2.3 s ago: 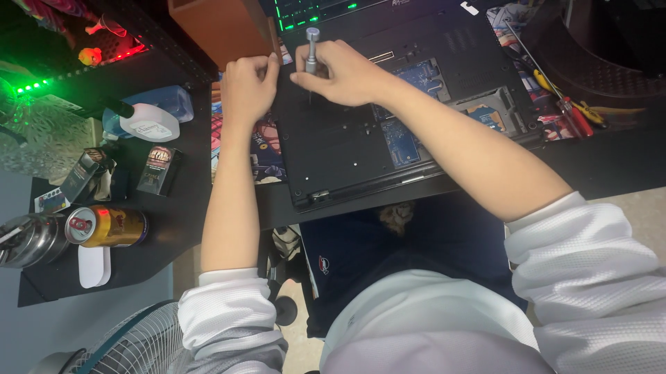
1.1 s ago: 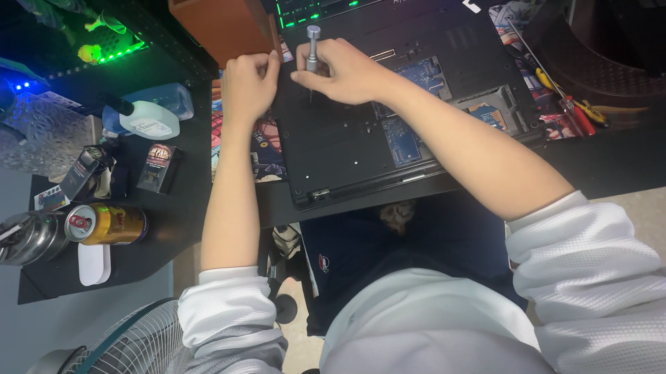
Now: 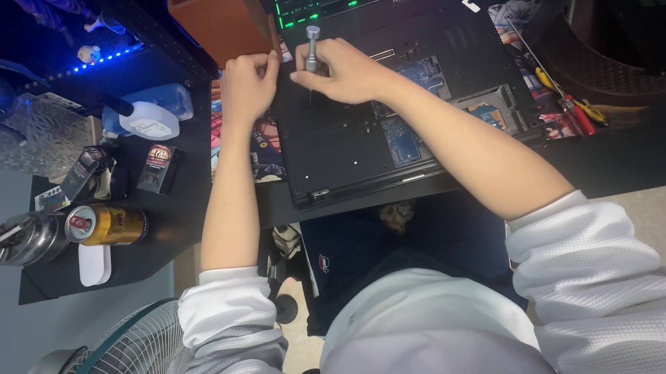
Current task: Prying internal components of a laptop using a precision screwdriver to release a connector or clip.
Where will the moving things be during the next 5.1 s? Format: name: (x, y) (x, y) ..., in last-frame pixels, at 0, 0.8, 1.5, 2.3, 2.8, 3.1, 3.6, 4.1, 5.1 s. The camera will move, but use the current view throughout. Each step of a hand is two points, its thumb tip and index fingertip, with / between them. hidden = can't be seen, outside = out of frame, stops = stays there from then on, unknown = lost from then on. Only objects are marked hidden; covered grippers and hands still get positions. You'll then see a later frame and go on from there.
left hand: (273, 52)/(261, 87) (274, 52)/(262, 87) (274, 52)/(261, 87) (274, 53)/(262, 88) (274, 53)/(262, 87) (273, 52)/(262, 87) (275, 52)/(273, 85) (275, 52)/(276, 82) (274, 52)/(262, 88)

